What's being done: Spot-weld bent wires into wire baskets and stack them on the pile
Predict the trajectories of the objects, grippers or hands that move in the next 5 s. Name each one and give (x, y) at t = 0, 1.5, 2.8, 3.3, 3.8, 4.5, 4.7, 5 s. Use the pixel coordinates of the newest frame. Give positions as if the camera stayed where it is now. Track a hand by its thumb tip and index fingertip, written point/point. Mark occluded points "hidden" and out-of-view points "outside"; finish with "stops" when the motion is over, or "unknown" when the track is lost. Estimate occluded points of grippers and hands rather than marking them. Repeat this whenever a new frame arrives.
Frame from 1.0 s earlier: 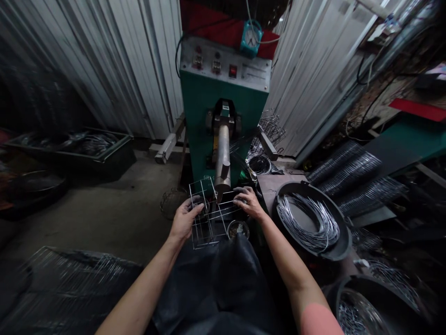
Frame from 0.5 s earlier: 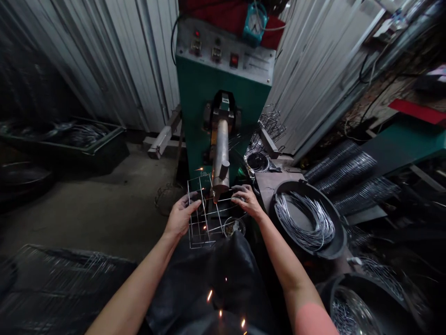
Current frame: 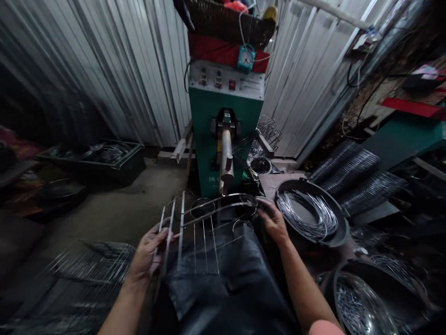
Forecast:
wire basket with arched handle: (202, 237) (218, 229) (221, 210) (221, 212) (224, 215) (220, 207) stops
left hand: (169, 230)/(171, 225) (209, 227)/(202, 224) (215, 203)/(207, 202) (215, 202)/(209, 202) (216, 202)/(211, 201) (213, 201)/(207, 201) stops
right hand: (258, 210)/(255, 198) (237, 229)/(238, 227) (230, 193)/(233, 196) (233, 198)/(236, 194) (246, 204)/(251, 205) (233, 197)/(239, 198) (232, 194)/(238, 195) (232, 192)/(237, 194)

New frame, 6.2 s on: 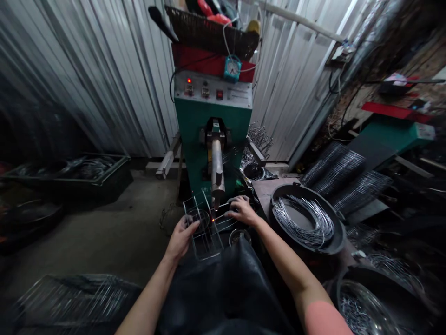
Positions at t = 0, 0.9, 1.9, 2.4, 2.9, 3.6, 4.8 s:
wire basket with arched handle: (208, 224) (214, 296) (216, 315) (218, 306) (221, 293) (223, 293) (223, 297)
left hand: (199, 223)/(192, 222) (181, 243)/(179, 218) (196, 238)/(200, 224) (203, 224)/(208, 219) (206, 216)/(209, 213) (208, 216)/(209, 217) (205, 215)/(209, 214)
right hand: (224, 215)/(228, 213) (225, 233)/(231, 226) (231, 223)/(226, 220) (233, 221)/(224, 216) (230, 212)/(225, 211) stops

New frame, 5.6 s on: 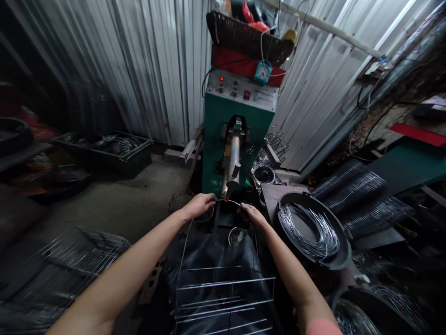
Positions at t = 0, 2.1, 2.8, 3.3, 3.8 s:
wire basket with arched handle: (223, 282) (203, 299) (206, 260) (197, 256) (210, 255)
left hand: (215, 202)/(216, 204) (163, 316)/(157, 330) (195, 275)/(183, 270) (190, 273)/(178, 271) (203, 272)/(191, 268)
right hand: (240, 203)/(239, 212) (339, 329)/(337, 329) outside outside (264, 240)/(262, 248)

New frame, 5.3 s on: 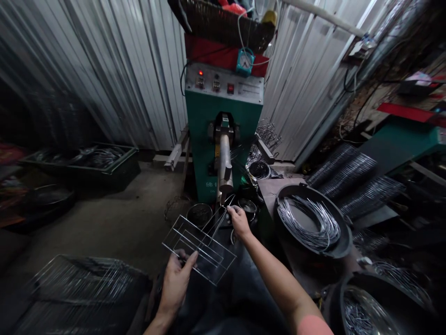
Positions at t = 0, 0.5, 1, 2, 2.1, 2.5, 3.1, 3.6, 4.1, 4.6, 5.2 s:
wire basket with arched handle: (202, 246) (204, 247) (197, 243) (195, 265) (193, 262) (188, 261) (177, 258) (190, 271) (194, 267) (197, 271) (202, 256)
right hand: (227, 206)/(228, 213) (227, 227)/(225, 231) (221, 243)/(220, 250) (220, 249)/(213, 259) unknown

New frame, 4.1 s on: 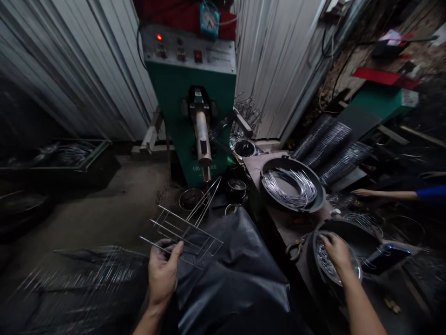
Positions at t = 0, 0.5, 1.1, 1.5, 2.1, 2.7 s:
wire basket with arched handle: (187, 233) (190, 234) (193, 224) (191, 220) (192, 216) (190, 215)
left hand: (181, 242)/(171, 241) (182, 246)/(173, 243) (183, 230)/(177, 229) (182, 224)/(176, 225) (184, 218)/(178, 220) (184, 216)/(178, 218)
right hand: (319, 235)/(317, 236) (215, 199)/(218, 207) (214, 190)/(216, 198) (213, 185)/(212, 193) (212, 181)/(212, 187) (210, 209)/(208, 211)

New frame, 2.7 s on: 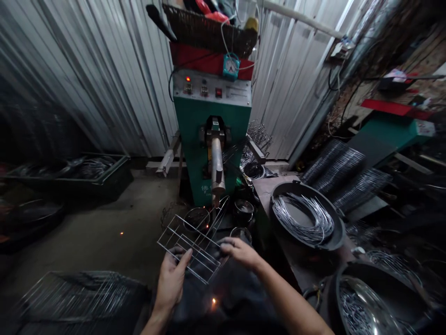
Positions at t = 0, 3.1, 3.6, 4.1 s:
wire basket with arched handle: (195, 245) outside outside hidden
left hand: (189, 248)/(183, 248) outside unknown

